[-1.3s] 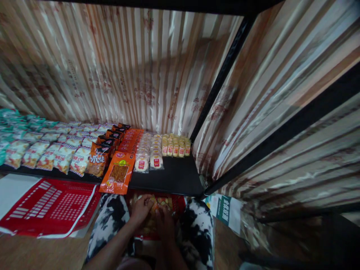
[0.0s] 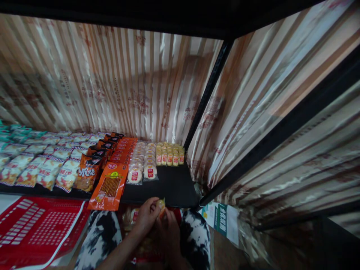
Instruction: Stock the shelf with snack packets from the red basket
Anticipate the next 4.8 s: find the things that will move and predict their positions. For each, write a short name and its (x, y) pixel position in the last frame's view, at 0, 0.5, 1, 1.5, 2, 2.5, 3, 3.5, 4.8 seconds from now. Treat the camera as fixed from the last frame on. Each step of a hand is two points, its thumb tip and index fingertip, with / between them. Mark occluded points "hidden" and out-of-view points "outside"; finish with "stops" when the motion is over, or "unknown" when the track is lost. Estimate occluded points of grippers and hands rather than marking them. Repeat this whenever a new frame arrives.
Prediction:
small yellow snack packet: (161, 208) (169, 198) (168, 189) (168, 182) (166, 171) (163, 165) (162, 163) (160, 164) (159, 165)
left hand: (160, 205)/(160, 200) (162, 206)/(165, 202) (164, 200)/(166, 192) (165, 193)/(167, 184) (166, 184)/(167, 178) (165, 177)/(165, 171) (165, 174)/(164, 169) (164, 174)/(164, 170) (163, 181)/(165, 177)
right hand: (158, 216)/(160, 209) (166, 203)/(170, 197) (167, 195)/(169, 189) (169, 188)/(170, 182) (168, 177)/(167, 172) (165, 173)/(164, 168) (163, 171)/(163, 166) (164, 171)/(162, 168) (164, 181)/(161, 175)

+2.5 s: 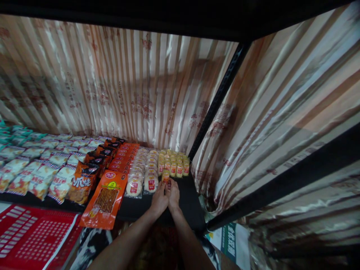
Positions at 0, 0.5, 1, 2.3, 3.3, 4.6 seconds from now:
left hand: (168, 191)/(167, 183) (167, 187)/(167, 181) (167, 187)/(166, 182) (164, 196)/(167, 191) (151, 253)/(156, 248) unknown
right hand: (167, 185)/(166, 179) (165, 183)/(165, 177) (166, 184)/(164, 180) (166, 196)/(163, 188) (152, 249)/(146, 241) (152, 233)/(151, 241)

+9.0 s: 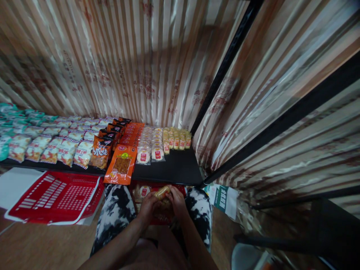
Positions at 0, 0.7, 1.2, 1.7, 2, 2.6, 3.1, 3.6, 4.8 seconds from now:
small yellow snack packet: (163, 191) (162, 190) (163, 190) (165, 188) (167, 187) (174, 178) (176, 170) (177, 166) (179, 152)
left hand: (160, 196)/(159, 194) (158, 186)/(157, 189) (161, 184)/(160, 189) (164, 182)/(161, 188) (166, 180)/(163, 186) (169, 176)/(169, 178) (171, 174)/(173, 174) (173, 169)/(175, 169) (177, 159)/(179, 157)
right hand: (171, 186)/(166, 187) (172, 188)/(167, 191) (169, 191)/(165, 188) (164, 194)/(166, 187) (165, 192)/(167, 186) (171, 184)/(173, 179) (174, 174)/(177, 172) (177, 172)/(178, 168) (179, 160)/(178, 156)

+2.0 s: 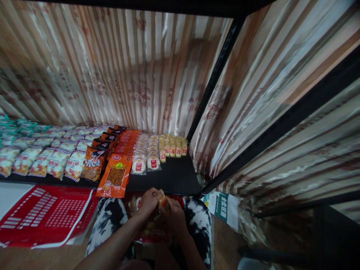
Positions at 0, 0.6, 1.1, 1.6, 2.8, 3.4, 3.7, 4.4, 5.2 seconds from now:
small yellow snack packet: (163, 200) (169, 189) (172, 180) (173, 176) (175, 161) (173, 156) (172, 155) stops
left hand: (162, 191)/(159, 198) (164, 187)/(165, 189) (166, 185)/(169, 184) (169, 179)/(171, 179) (173, 168)/(175, 165) (172, 163)/(173, 161) (171, 162)/(173, 161) (168, 164)/(170, 161) (167, 164)/(170, 161)
right hand: (161, 205)/(163, 198) (167, 195)/(170, 190) (170, 184)/(173, 181) (173, 182)/(174, 177) (175, 169)/(175, 164) (174, 164)/(173, 158) (173, 162)/(172, 157) (172, 161)/(172, 156) (172, 159)/(171, 159)

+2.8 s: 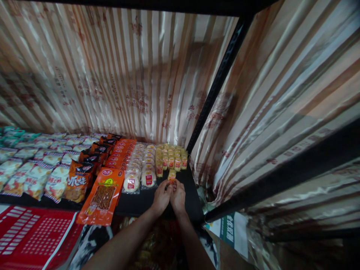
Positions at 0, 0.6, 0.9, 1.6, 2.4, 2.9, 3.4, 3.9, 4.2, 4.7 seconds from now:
small yellow snack packet: (172, 177) (170, 170) (169, 169) (167, 169) stops
left hand: (170, 187)/(172, 183) (169, 180)/(171, 177) (168, 179)/(170, 177) (164, 180)/(167, 177) (164, 181)/(167, 177) (163, 181)/(167, 177) (164, 182)/(167, 178) (165, 188)/(169, 184) (164, 196)/(169, 191) (158, 222)/(164, 216)
right hand: (173, 186)/(172, 180) (171, 179)/(171, 172) (170, 177)/(170, 171) (169, 176)/(170, 170) (169, 174)/(169, 173) (168, 174)/(167, 174) (167, 176)/(166, 175) (169, 182)/(168, 181) (168, 191)/(166, 186) (163, 215)/(157, 209)

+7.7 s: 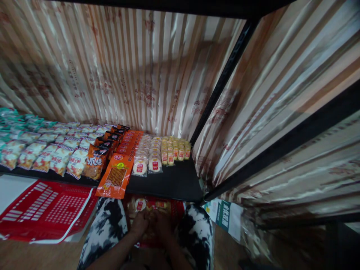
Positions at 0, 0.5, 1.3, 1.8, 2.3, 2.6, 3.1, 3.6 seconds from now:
small yellow snack packet: hidden (152, 218) (158, 211) (161, 207) (160, 207) (159, 204) (161, 203) (162, 198)
left hand: (146, 219)/(151, 216) (148, 215)/(151, 216) (152, 211)/(153, 212) (155, 209)/(154, 209) (154, 204)/(154, 203) (153, 199)/(154, 197) (155, 192)/(154, 195) (157, 189)/(158, 192)
right hand: (154, 220)/(150, 214) (155, 214)/(152, 211) (162, 197)/(160, 199) (168, 190)/(163, 193) (168, 193)/(164, 192) (166, 195)/(163, 194) (161, 208)/(160, 198) (164, 201)/(163, 198)

